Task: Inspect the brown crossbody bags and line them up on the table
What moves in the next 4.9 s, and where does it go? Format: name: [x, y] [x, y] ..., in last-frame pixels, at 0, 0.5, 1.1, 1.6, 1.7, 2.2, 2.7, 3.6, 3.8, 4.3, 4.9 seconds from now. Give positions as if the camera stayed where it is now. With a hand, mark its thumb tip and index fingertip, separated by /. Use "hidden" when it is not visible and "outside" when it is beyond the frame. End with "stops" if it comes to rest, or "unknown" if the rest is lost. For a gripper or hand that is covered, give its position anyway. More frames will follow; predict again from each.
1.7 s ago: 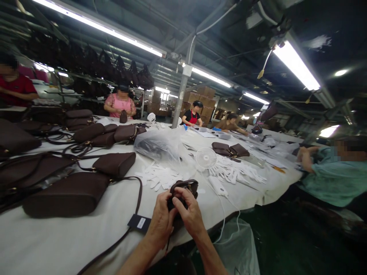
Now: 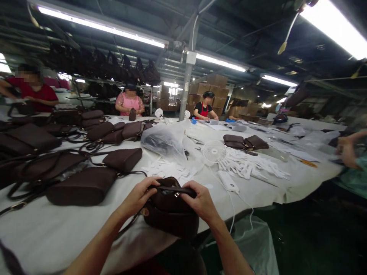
brown crossbody bag: [171, 209] [176, 210] [178, 198] [177, 196] [177, 196] [178, 198] [169, 195] [169, 198] [171, 203] [175, 206] [182, 199]
left hand: [155, 189]/[159, 188] [165, 200]/[169, 198] [171, 204]/[175, 204] [172, 205]/[176, 204] [173, 206]/[176, 203] [172, 205]/[177, 202] [158, 190]/[167, 184] [155, 186]/[156, 190] [152, 184]/[152, 188] [163, 207]/[167, 200] [178, 213]/[177, 210]
right hand: [182, 192]/[182, 191] [189, 193]/[185, 193] [189, 188]/[184, 180] [188, 185]/[185, 177] [188, 186]/[183, 178] [188, 177]/[189, 184] [179, 183]/[182, 191] [187, 198]/[185, 199] [195, 200]/[195, 203] [198, 188]/[191, 186] [184, 199]/[183, 196]

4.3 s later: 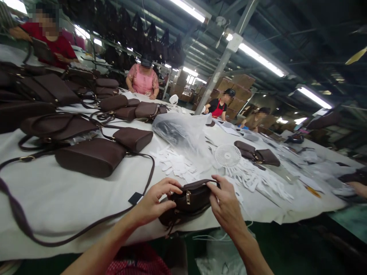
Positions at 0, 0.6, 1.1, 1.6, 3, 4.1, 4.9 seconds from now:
brown crossbody bag: [187, 203] [196, 197] [192, 191] [186, 196] [181, 192] [185, 199] [171, 202]
left hand: [177, 202]/[183, 197] [191, 212]/[191, 209] [192, 206]/[193, 205] [197, 205]/[203, 196] [186, 196]/[190, 177] [177, 199]/[190, 185] [175, 206]/[182, 193]
right hand: [213, 191]/[205, 186] [200, 199]/[198, 195] [200, 197]/[199, 196] [203, 205]/[203, 198] [196, 189]/[196, 190] [186, 188]/[189, 188] [196, 229]/[197, 199]

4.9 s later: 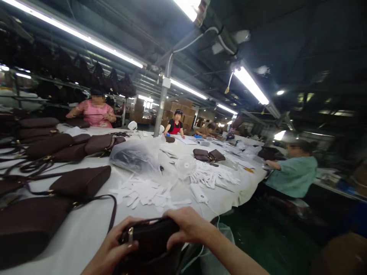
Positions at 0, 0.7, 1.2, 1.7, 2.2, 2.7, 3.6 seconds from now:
brown crossbody bag: [150, 244] hidden hidden [205, 160] stops
brown crossbody bag: [83, 182] [83, 182] [83, 182] [88, 182] [113, 168] [137, 218] [133, 218]
left hand: [137, 242]/[145, 224] [36, 235]/[38, 230] [15, 262]/[19, 268] unknown

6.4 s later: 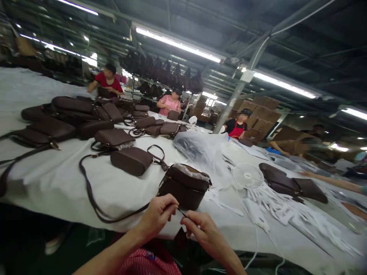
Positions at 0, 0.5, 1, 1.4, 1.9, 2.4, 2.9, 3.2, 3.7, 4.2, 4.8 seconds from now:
brown crossbody bag: [184, 188] [184, 188] [177, 183] [176, 182] stops
black hang tag with string: [181, 238] [152, 211] [164, 171] [167, 173] [167, 174] [169, 170] [171, 171] [172, 171] [174, 171] [170, 167] [167, 160]
left hand: [176, 207]/[177, 212] [161, 192]/[162, 195] [166, 178]/[170, 172] [168, 178]/[170, 170] [169, 171]/[172, 173] [157, 165]/[159, 168] [164, 164]/[163, 164] [164, 164]/[164, 165] [162, 164]/[161, 168] [163, 161]/[161, 164] [162, 162]/[166, 162]
right hand: [182, 219]/[187, 234] [164, 194]/[163, 200] [169, 164]/[171, 168] [171, 164]/[173, 167] [170, 167]/[172, 170] [168, 165]/[165, 166] [166, 167]/[164, 170] [166, 166]/[163, 166] [168, 166]/[165, 163] [178, 178]/[179, 178] [178, 164]/[178, 165]

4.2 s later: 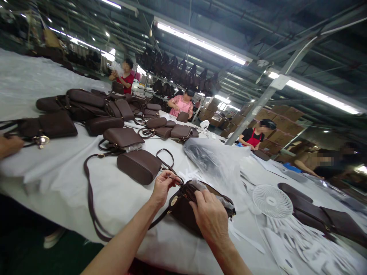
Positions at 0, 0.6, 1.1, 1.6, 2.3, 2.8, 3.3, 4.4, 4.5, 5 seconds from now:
brown crossbody bag: [200, 209] [200, 209] [200, 209] [200, 209] [200, 209] [190, 200] [199, 209] [187, 211] [189, 217] [190, 190]
black hang tag with string: [191, 194] [186, 186] [176, 175] [165, 177] [162, 179] [147, 206] stops
left hand: [176, 175]/[173, 178] [175, 176]/[179, 176] [166, 175]/[168, 172] [158, 173]/[161, 168] [164, 180]/[166, 172] [131, 206]/[135, 202] [185, 167]/[181, 167] [163, 163]/[162, 164] [165, 177]/[167, 178] [160, 190]/[163, 185]
right hand: [193, 198]/[194, 198] [195, 184]/[195, 184] [175, 169]/[174, 174] [166, 175]/[164, 175] [163, 178]/[155, 178] [187, 194]/[183, 183] [188, 198]/[185, 184] [351, 239]/[337, 231] [279, 266]/[264, 252] unknown

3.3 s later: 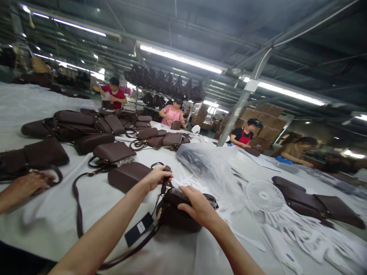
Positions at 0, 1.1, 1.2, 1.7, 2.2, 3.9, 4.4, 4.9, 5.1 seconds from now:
brown crossbody bag: [185, 210] [174, 214] [179, 221] [188, 193] [209, 177] [243, 132] [223, 148] [230, 141] [236, 131]
left hand: [176, 174]/[173, 174] [155, 172]/[154, 173] [158, 186]/[160, 186] [155, 201]/[158, 195] [176, 184]/[177, 188] [192, 137]/[191, 144] [170, 143]/[166, 148] [154, 138]/[159, 147] [190, 139]/[189, 147]
right hand: [181, 204]/[177, 190] [329, 220]/[317, 214] [274, 260]/[260, 248] unknown

